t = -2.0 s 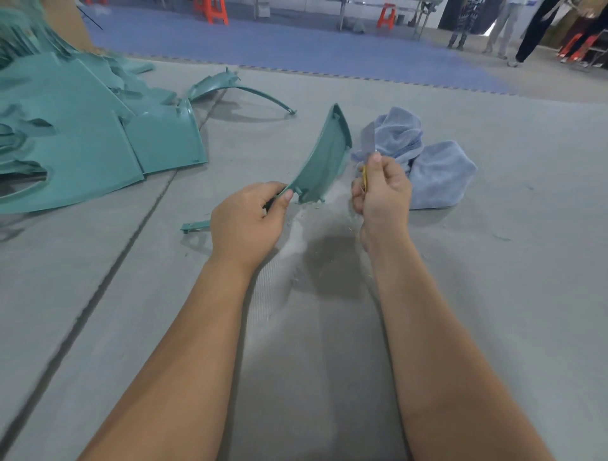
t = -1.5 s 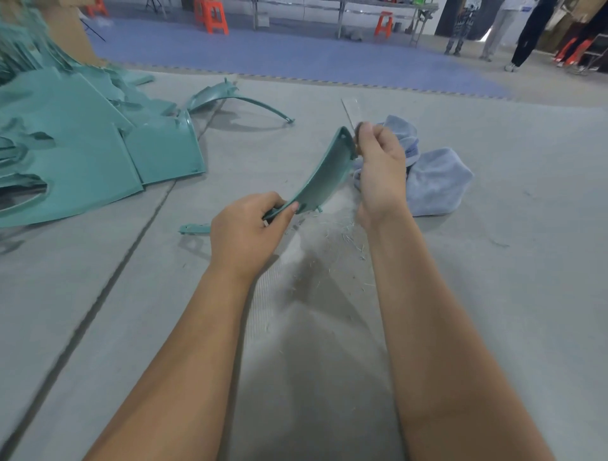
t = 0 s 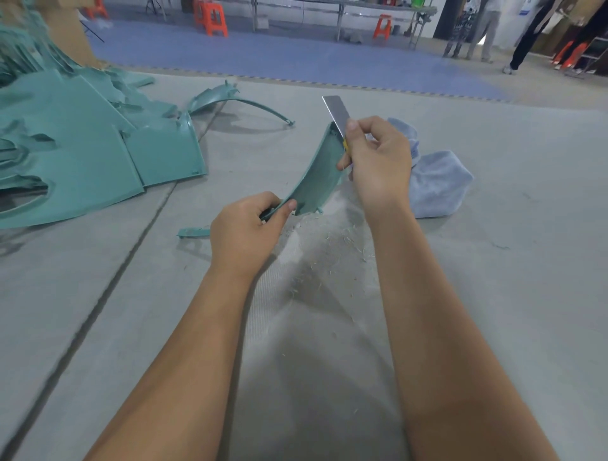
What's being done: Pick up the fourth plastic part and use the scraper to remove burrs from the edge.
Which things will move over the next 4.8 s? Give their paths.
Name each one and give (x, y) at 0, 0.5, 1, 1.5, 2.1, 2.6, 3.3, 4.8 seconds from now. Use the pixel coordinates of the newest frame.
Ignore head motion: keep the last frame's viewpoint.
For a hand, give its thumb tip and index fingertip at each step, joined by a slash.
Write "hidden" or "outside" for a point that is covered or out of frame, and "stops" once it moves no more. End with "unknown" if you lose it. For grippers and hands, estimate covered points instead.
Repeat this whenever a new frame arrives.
teal plastic panel with a thin curved arm: (321, 173) (320, 176) (326, 155) (320, 173) (321, 173) (325, 177) (323, 173) (319, 179)
metal scraper with a yellow handle: (345, 138) (339, 144) (312, 182) (341, 136) (344, 132) (351, 148) (350, 134) (335, 177)
right hand: (352, 121)/(344, 139) (342, 138)/(336, 150) (308, 172)/(311, 191) (347, 129)/(335, 139) (346, 131)/(332, 143) (355, 144)/(347, 158) (359, 134)/(347, 140) (342, 173)/(334, 181)

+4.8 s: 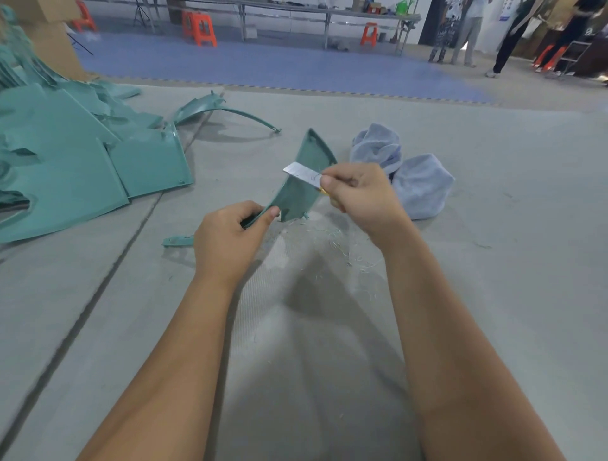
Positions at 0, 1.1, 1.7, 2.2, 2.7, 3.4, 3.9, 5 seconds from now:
teal plastic panel with a thin curved arm: (302, 185) (308, 167) (299, 181) (302, 170) (299, 179) (306, 173) (307, 172) (297, 186)
metal scraper with a yellow handle: (318, 183) (305, 187) (324, 175) (278, 210) (315, 187) (277, 207) (276, 207) (308, 173)
left hand: (272, 205)/(266, 226) (275, 206)/(270, 226) (265, 211)/(273, 206) (267, 204)/(268, 212) (267, 206)/(270, 208) (273, 211)/(279, 214) (262, 204)/(269, 228) (274, 209)/(281, 202)
right hand: (325, 179)/(316, 188) (301, 183)/(303, 199) (331, 162)/(304, 185) (280, 204)/(276, 216) (321, 184)/(312, 191) (279, 202)/(277, 216) (279, 203)/(281, 225) (315, 164)/(315, 192)

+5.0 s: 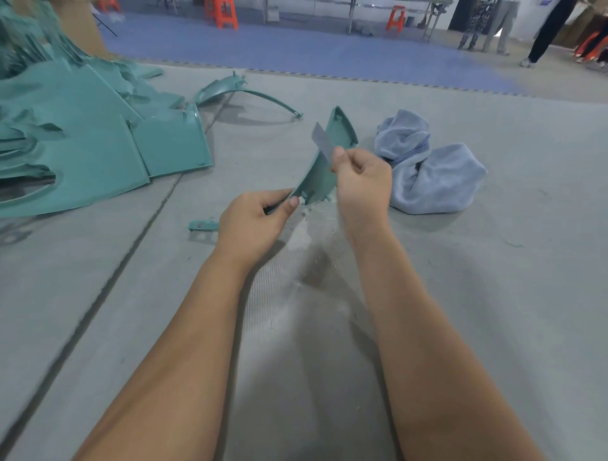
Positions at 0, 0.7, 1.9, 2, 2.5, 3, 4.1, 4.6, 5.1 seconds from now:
teal plastic panel with a thin curved arm: (320, 171) (325, 164) (339, 161) (356, 137) (282, 164) (277, 158) (276, 164) stops
metal scraper with a yellow handle: (332, 158) (343, 166) (400, 167) (416, 161) (293, 214) (343, 190) (338, 181) (334, 182) (315, 191)
left hand: (295, 194)/(303, 187) (297, 192)/(303, 190) (265, 191)/(288, 173) (271, 186)/(289, 170) (214, 148)/(280, 163) (259, 176)/(263, 165) (262, 192)/(262, 165) (261, 194)/(260, 172) (262, 193)/(261, 172)
right hand: (339, 149)/(338, 179) (315, 165)/(338, 178) (373, 160)/(367, 164) (390, 151)/(384, 156) (303, 212)/(293, 204) (329, 178)/(334, 172) (341, 180)/(328, 194) (338, 184)/(328, 200) (323, 190)/(316, 208)

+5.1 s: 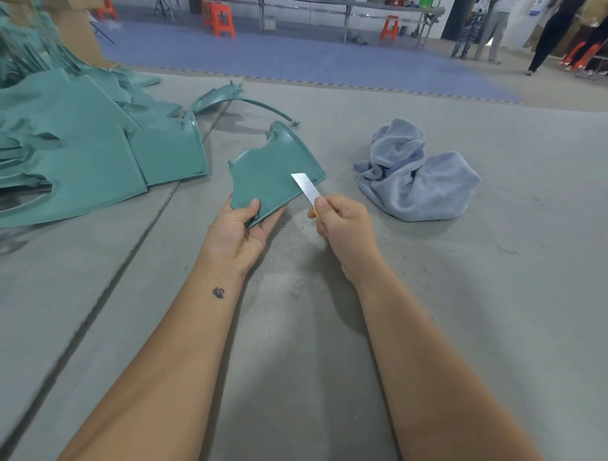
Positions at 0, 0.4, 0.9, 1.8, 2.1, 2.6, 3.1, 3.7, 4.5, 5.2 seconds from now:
teal plastic panel with a thin curved arm: (274, 173) (272, 172) (272, 175) (288, 191) (295, 195) (281, 170) (279, 165) (279, 171) (281, 170) (283, 174)
metal scraper with a yellow handle: (313, 200) (323, 192) (319, 192) (322, 198) (318, 189) (297, 209) (286, 225) (332, 196) (333, 190) (303, 191)
left hand: (260, 201)/(259, 181) (261, 200)/(260, 179) (259, 203)/(259, 182) (272, 201)/(281, 184) (280, 209)/(288, 195) (264, 200)/(267, 181) (257, 191)/(274, 180) (254, 197)/(263, 179) (257, 193)/(272, 186) (264, 195)/(283, 189)
right hand: (320, 199)/(313, 217) (329, 195)/(320, 211) (324, 196)/(317, 213) (331, 188)/(311, 208) (323, 194)/(317, 197) (301, 202)/(299, 217) (292, 215)/(296, 238) (336, 192)/(330, 206) (337, 190)/(330, 198) (308, 185)/(303, 197)

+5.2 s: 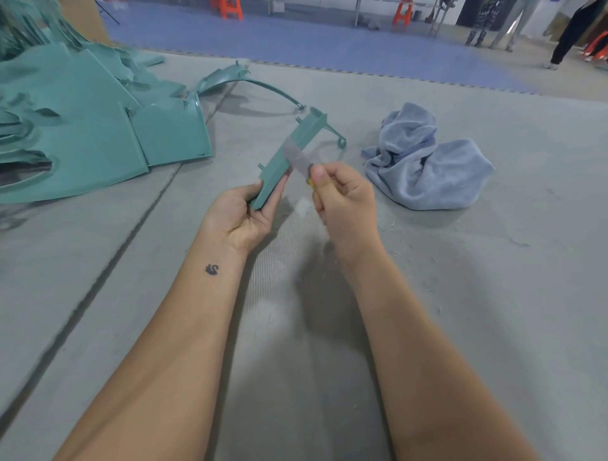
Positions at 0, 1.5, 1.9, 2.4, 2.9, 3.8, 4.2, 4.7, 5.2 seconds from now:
teal plastic panel with a thin curved arm: (288, 157) (296, 159) (298, 153) (278, 135) (291, 132) (272, 153) (287, 161) (283, 157) (277, 139)
metal scraper with a yellow handle: (308, 174) (294, 187) (371, 165) (341, 171) (359, 169) (359, 171) (343, 192) (342, 195) (352, 178)
left hand: (267, 178)/(287, 172) (273, 187)/(291, 183) (269, 183)/(290, 181) (253, 166)/(262, 150) (264, 165)/(271, 144) (262, 185)/(262, 167) (273, 192)/(272, 174) (268, 187)/(266, 165) (267, 183)/(267, 157)
right hand: (313, 168)/(308, 180) (301, 179)/(296, 190) (379, 156)/(367, 172) (312, 168)/(323, 177) (328, 171)/(354, 193) (354, 175)/(349, 179) (347, 189)/(343, 194) (347, 191)/(342, 198) (356, 183)/(354, 173)

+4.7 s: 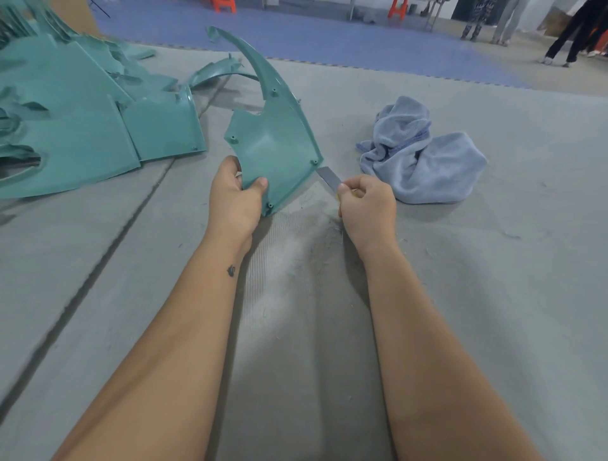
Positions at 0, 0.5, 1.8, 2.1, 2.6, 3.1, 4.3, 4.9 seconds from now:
teal plastic panel with a thin curved arm: (276, 150) (270, 132) (261, 127) (252, 126) (279, 148) (276, 154) (304, 149) (282, 168)
metal scraper with a yellow handle: (336, 188) (346, 171) (312, 198) (310, 200) (339, 167) (336, 177) (335, 214) (335, 214)
left hand: (262, 181)/(259, 159) (261, 177)/(260, 150) (260, 175)/(253, 146) (255, 171)/(244, 145) (269, 177)/(266, 158) (263, 180)/(260, 161) (282, 182)/(285, 156) (255, 151)/(281, 153)
right hand: (342, 185)/(336, 192) (350, 176)/(348, 166) (318, 198)/(312, 199) (315, 200)/(308, 200) (344, 172)/(333, 175) (339, 182)/(330, 190) (342, 154)/(331, 164) (275, 201)/(288, 197)

